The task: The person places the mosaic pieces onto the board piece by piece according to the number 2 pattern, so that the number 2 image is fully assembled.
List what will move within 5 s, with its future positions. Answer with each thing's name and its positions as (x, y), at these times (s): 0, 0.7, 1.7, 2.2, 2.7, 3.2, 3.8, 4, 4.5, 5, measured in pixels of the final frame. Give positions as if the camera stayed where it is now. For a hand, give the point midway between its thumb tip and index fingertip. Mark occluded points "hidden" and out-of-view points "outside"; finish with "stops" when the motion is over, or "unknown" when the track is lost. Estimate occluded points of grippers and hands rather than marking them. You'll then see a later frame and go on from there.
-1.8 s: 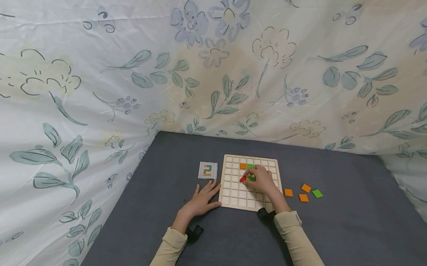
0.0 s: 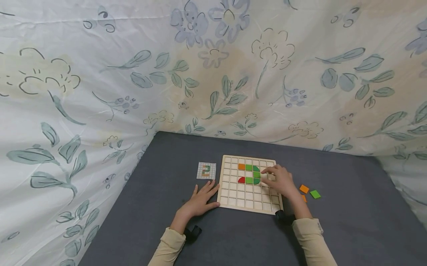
right hand: (264, 177) (274, 180) (289, 184) (296, 186) (304, 187) (312, 192) (317, 195) stops

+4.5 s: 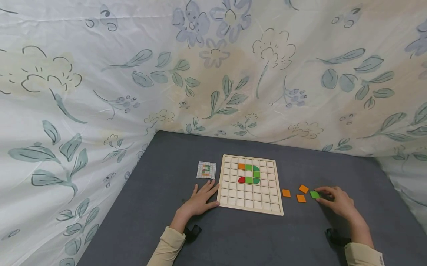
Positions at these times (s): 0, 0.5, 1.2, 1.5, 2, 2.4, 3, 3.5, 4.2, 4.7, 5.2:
green square tile: (315, 194) (313, 193) (310, 189) (303, 187) (287, 183) (277, 181) (265, 179) (253, 180) (245, 183) (241, 186) (241, 186)
right hand: (319, 196) (318, 195) (314, 192) (307, 190) (291, 185) (282, 183) (269, 181) (256, 183) (248, 185) (245, 188) (244, 188)

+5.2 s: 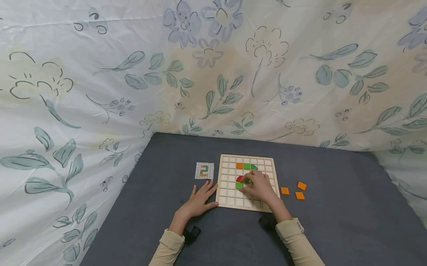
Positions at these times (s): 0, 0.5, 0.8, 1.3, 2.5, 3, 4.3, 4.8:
orange square tile: (285, 191) (285, 191) (285, 191) (285, 191) (285, 191) (285, 190) (267, 182) (259, 183)
right hand: (242, 187) (247, 186) (250, 185) (264, 179) (289, 189) (290, 192) (272, 185) (263, 186)

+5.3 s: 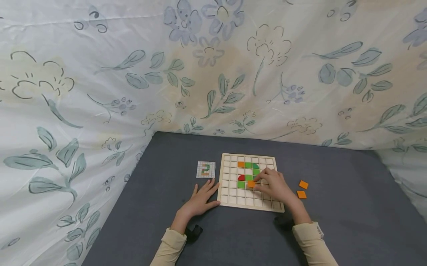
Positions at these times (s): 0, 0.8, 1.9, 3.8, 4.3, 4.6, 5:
orange square tile: (252, 185) (241, 190) stops
right hand: (255, 186) (245, 193) (245, 194) (270, 189) (280, 189) (285, 190) (293, 191)

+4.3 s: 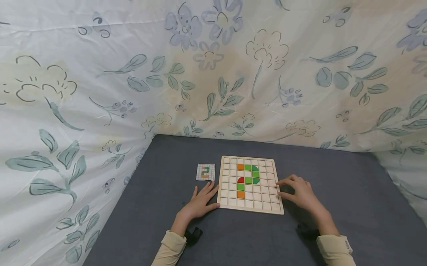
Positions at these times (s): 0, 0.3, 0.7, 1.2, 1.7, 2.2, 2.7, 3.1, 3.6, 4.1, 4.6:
orange square tile: (301, 196) (301, 196) (301, 196) (301, 196) (301, 196) (300, 197) (294, 194) (285, 191) (273, 190) (260, 192) (251, 193)
right hand: (280, 191) (284, 192) (292, 193) (301, 197) (306, 199) (305, 199) (299, 197) (290, 193) (278, 191) (264, 193) (255, 195)

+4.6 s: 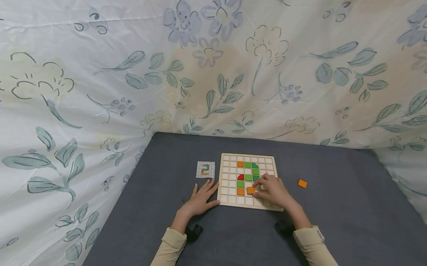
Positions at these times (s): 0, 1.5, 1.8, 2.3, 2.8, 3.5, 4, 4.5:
right hand: (255, 192) (254, 194) (259, 190) (275, 185) (287, 183) (302, 185) (306, 186) (309, 186)

